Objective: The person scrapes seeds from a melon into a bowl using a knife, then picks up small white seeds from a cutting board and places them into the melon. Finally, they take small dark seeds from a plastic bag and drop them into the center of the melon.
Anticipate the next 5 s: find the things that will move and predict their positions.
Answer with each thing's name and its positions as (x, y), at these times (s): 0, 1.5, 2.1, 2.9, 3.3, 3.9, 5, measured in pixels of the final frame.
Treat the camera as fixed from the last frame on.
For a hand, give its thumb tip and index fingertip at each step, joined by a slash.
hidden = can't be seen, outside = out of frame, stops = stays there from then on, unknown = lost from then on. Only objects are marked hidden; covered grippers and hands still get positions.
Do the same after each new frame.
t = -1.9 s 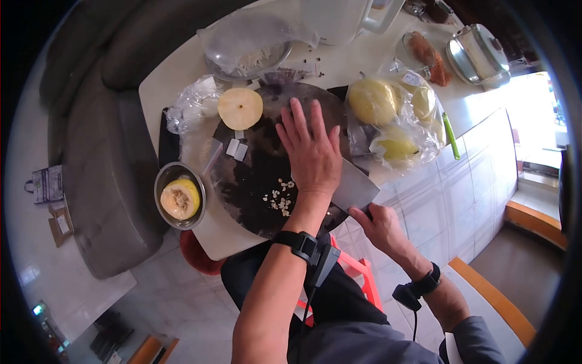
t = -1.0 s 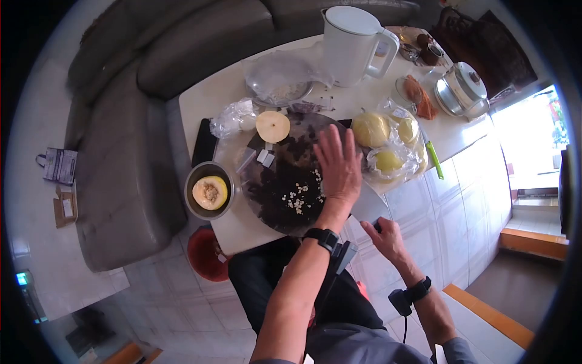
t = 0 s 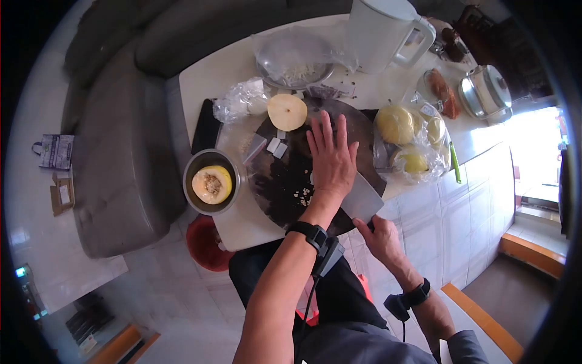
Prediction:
steel cleaver with black handle: (358, 197) (348, 214) (343, 211) (377, 224) (371, 217) (364, 215) (367, 229)
left hand: (355, 143)/(341, 115) (346, 158)/(329, 128) (341, 156)/(321, 128) (391, 186)/(386, 154) (379, 173)/(366, 140) unknown
right hand: (356, 222)/(371, 230) (346, 235)/(363, 244) (339, 232)/(358, 243) (369, 248)/(378, 262) (364, 239)/(379, 251) (357, 236)/(367, 256) (362, 251)/(374, 266)

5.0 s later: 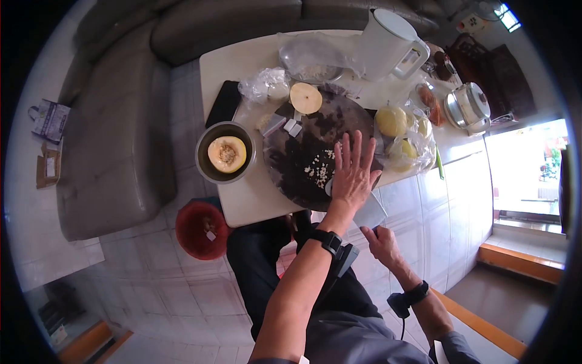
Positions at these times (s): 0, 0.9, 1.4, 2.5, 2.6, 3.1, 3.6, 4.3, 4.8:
steel cleaver with black handle: (366, 208) (361, 202) (362, 194) (373, 200) (370, 205) (365, 230) (366, 222) (380, 212) (346, 194)
right hand: (363, 228)/(372, 245) (356, 222)/(368, 236) (357, 214)/(371, 227) (384, 218)/(379, 232) (385, 227)/(380, 242) (381, 254)/(379, 269) (382, 248)/(378, 262) (387, 231)/(377, 247) (352, 212)/(341, 229)

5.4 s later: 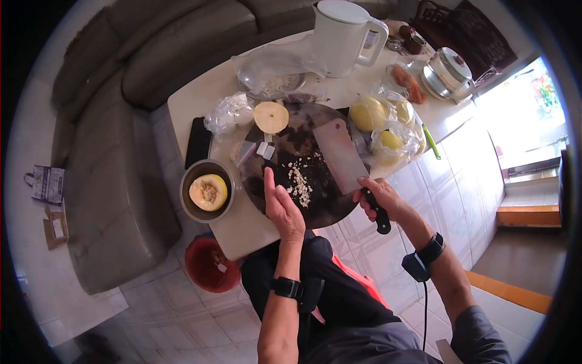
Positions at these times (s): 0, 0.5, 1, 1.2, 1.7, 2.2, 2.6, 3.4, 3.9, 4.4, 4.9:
steel cleaver with black handle: (346, 167) (329, 187) (335, 199) (336, 198) (314, 206) (295, 211) (235, 223) (228, 216) (223, 207) (225, 202) (230, 203)
pile of small white seeds: (299, 181) (297, 187) (306, 189) (305, 189) (299, 192) (280, 198) (219, 213) (214, 206) (214, 193) (209, 179) (210, 196)
left hand: (277, 186)/(268, 170) (267, 171)/(268, 152) (288, 178)/(291, 161) (278, 183)/(281, 164) (276, 178)/(285, 159) (228, 193)/(244, 165) (156, 206)/(171, 180) (219, 216)/(205, 193) (216, 208)/(217, 194) (208, 193)/(208, 184) (199, 195)/(199, 189)
right hand: (360, 177)/(359, 201) (349, 197)/(356, 217) (350, 217)/(346, 238) (345, 219)/(342, 240) (323, 223)/(320, 245) (310, 230)/(308, 254) (254, 239)/(256, 263) (240, 232)/(243, 253) (235, 225)/(239, 244) (237, 220)/(242, 238) (244, 223)/(248, 241)

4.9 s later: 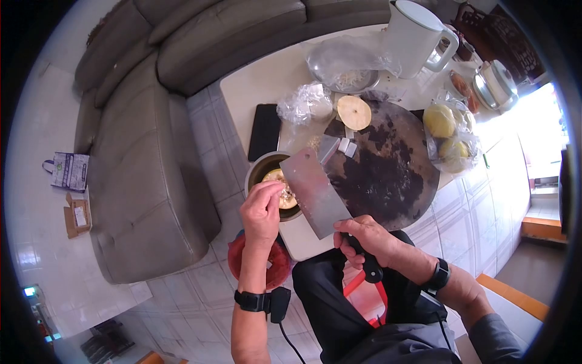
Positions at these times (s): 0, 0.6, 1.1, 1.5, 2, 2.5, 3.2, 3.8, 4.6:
steel cleaver with black handle: (321, 203) (315, 199) (321, 213) (332, 216) (373, 213) (433, 182) (430, 205) (389, 214) (332, 216)
left hand: (279, 192)/(281, 185) (274, 219)/(294, 193) (285, 215)/(301, 188) (272, 216)/(281, 185) (300, 217)/(312, 185) (335, 222)/(325, 204) (319, 234)/(316, 219) (386, 218)/(349, 185) (304, 229)/(277, 194)
right hand: (338, 226)/(340, 246) (331, 225)/(333, 244) (339, 240)/(340, 258) (350, 245)/(352, 261) (386, 248)/(383, 266) (444, 205)/(450, 213) (438, 221)/(430, 236) (401, 232)/(394, 250) (352, 234)/(348, 254)

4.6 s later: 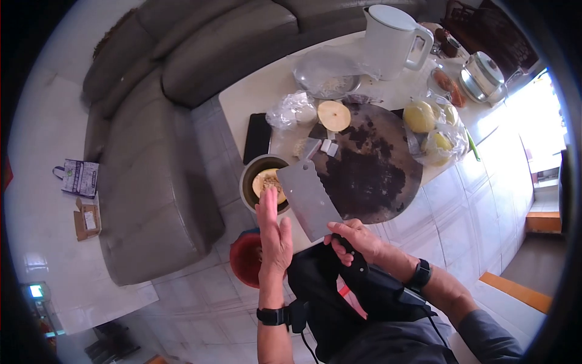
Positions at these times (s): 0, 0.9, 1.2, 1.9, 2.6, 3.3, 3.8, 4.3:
steel cleaver with black handle: (314, 208) (365, 193) (379, 198) (383, 200) (386, 180) (387, 173) stops
left hand: (281, 216)/(262, 188) (297, 203)/(267, 186) (302, 201)/(272, 180) (298, 204)/(272, 184) (303, 166)/(300, 162) (225, 193)/(239, 177) (200, 234)/(234, 191) (271, 211)/(252, 213)
right hand: (331, 223)/(329, 243) (379, 218)/(377, 234) (392, 223)/(387, 239) (394, 226)/(391, 241) (400, 209)/(408, 195) (406, 196)/(413, 174) (270, 275)/(242, 248) (318, 189)/(314, 179)

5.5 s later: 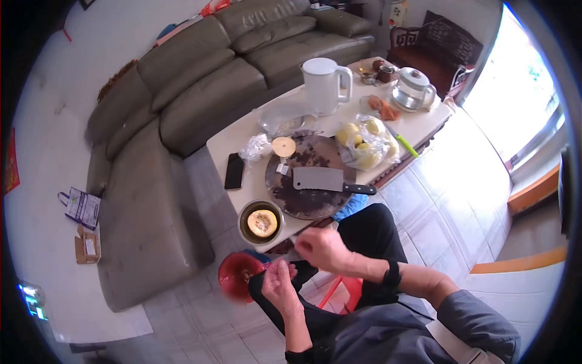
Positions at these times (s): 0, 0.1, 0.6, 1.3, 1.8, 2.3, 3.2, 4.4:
small clear zip bag of seeds: (291, 255) (295, 265) (294, 280) (304, 278) (312, 275) (310, 280) stops
left hand: (280, 264)/(276, 259) (292, 266)/(293, 263) (296, 282)/(294, 278) (305, 280)/(299, 274) (310, 280)/(307, 276) (307, 286)/(309, 289) (302, 283)/(302, 279) (293, 283)/(291, 275)
right hand: (299, 247)/(303, 246) (304, 273)/(306, 268) (310, 291)/(309, 283) (317, 283)/(311, 280) (321, 284)/(321, 281) (318, 279)/(321, 272) (318, 285)/(312, 283) (320, 278)/(318, 274)

